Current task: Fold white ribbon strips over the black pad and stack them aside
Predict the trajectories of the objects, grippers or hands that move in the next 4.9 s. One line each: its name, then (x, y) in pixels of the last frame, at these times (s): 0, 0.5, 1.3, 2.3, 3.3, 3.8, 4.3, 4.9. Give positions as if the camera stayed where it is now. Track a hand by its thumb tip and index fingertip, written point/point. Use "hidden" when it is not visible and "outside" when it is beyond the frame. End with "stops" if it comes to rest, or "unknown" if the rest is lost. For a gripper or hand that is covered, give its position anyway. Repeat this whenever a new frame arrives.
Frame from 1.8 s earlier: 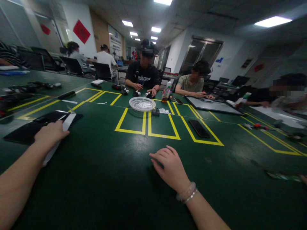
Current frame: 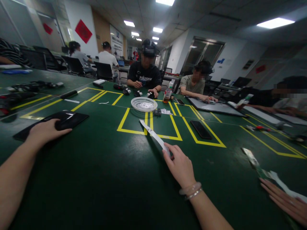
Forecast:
white flat ribbon cable: (155, 136) (156, 133) (129, 155) (129, 158) (91, 136) (46, 135) (76, 143) (127, 156)
black glossy rectangular pad: (53, 125) (124, 145) (140, 155) (140, 155) (99, 130) (47, 127) stops
left hand: (70, 129)/(61, 125) (117, 160)/(125, 144) (128, 172)/(139, 156) (132, 175)/(142, 149) (105, 137)/(99, 126) (70, 123)/(57, 128) unknown
right hand: (165, 150)/(164, 145) (168, 147)/(166, 142) (157, 162)/(151, 158) (153, 164)/(148, 154) (157, 162)/(159, 162) (157, 162)/(158, 163) (157, 162)/(157, 163) (155, 166)/(152, 162)

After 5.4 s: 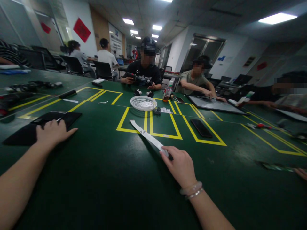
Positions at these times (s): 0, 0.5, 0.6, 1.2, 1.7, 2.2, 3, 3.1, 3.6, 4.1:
white flat ribbon cable: (151, 138) (154, 137) (153, 137) (155, 135) (135, 146) (125, 159) (126, 160) (125, 160) (95, 137) hidden
black glossy rectangular pad: (43, 128) (48, 128) (58, 126) (128, 152) (136, 157) (136, 156) (137, 156) (136, 155) (102, 130) hidden
left hand: (79, 129)/(78, 130) (69, 128)/(56, 127) (76, 129)/(66, 125) (119, 168)/(131, 147) (123, 173)/(140, 151) (127, 177)/(136, 166) (132, 177)/(140, 152) (131, 175)/(138, 150) (107, 139)/(104, 127) unknown
right hand: (163, 152)/(162, 149) (164, 150)/(165, 147) (165, 150)/(165, 147) (168, 148)/(167, 143) (157, 157)/(152, 151) (158, 167)/(148, 165) (152, 167)/(148, 160) (153, 165)/(152, 163) (155, 164)/(155, 163) (155, 164)/(155, 164)

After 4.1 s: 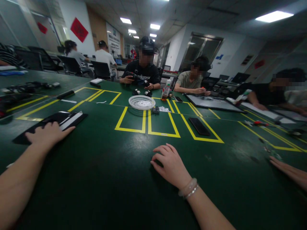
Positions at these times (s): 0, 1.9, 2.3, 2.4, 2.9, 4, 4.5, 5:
white flat ribbon cable: hidden (156, 136) (157, 136) (157, 136) (157, 136) (128, 156) stops
black glossy rectangular pad: hidden (39, 129) (40, 129) (54, 128) (128, 152) (136, 152) stops
right hand: (153, 161)/(153, 162) (165, 149)/(168, 149) (165, 148)/(168, 150) (165, 148)/(168, 150) (165, 146)/(167, 148) (150, 166)/(146, 159) (149, 168)/(144, 162) (153, 160)/(148, 155)

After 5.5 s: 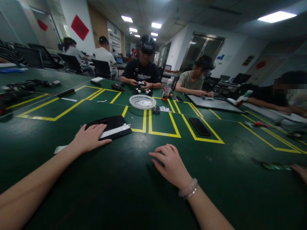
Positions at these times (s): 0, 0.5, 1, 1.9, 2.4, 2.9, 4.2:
white flat ribbon cable: (98, 136) (55, 131) (65, 127) (131, 143) (163, 129) (165, 127) (129, 153)
black glossy rectangular pad: (106, 129) (54, 125) (53, 125) (53, 125) (58, 125) (62, 124) (136, 152)
left hand: (111, 138)/(107, 125) (77, 122)/(64, 124) (77, 125)/(70, 129) (111, 137)/(112, 126) unknown
right hand: (155, 160)/(150, 155) (155, 160)/(150, 156) (154, 161)/(149, 157) (155, 155)/(155, 150) (172, 139)/(169, 139) (173, 139)/(171, 137) (156, 166)/(146, 159)

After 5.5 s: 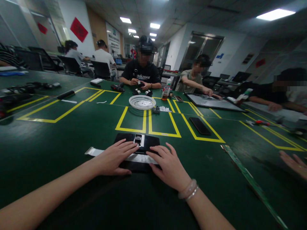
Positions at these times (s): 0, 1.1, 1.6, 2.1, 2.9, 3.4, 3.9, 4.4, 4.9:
white flat ribbon cable: (126, 157) (63, 135) hidden hidden (128, 154) (147, 126) (158, 126) (173, 127) (133, 149)
black glossy rectangular pad: (136, 153) (66, 127) (55, 128) (39, 130) (39, 130) (39, 130) (87, 139) (125, 146) (135, 154)
left hand: (130, 172)/(140, 148) (81, 130)/(76, 130) unknown
right hand: (152, 164)/(146, 154) (155, 161)/(149, 155) (156, 158)/(152, 154) (156, 159)/(151, 154) (151, 167)/(152, 165) (166, 143)/(165, 140) (171, 140)/(170, 137) (176, 138)/(176, 135) (155, 158)/(149, 154)

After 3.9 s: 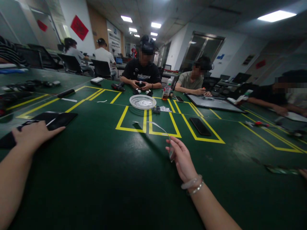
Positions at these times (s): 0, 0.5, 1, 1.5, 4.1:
white flat ribbon cable: (158, 126) (173, 128) (134, 149) (125, 156) (51, 131)
black glossy rectangular pad: (87, 138) (126, 145) (136, 154) (135, 153) (33, 130)
right hand: (171, 140)/(171, 137) (177, 138)/(176, 135) (155, 158)/(150, 154) (154, 164)/(148, 162) (154, 162)/(154, 163)

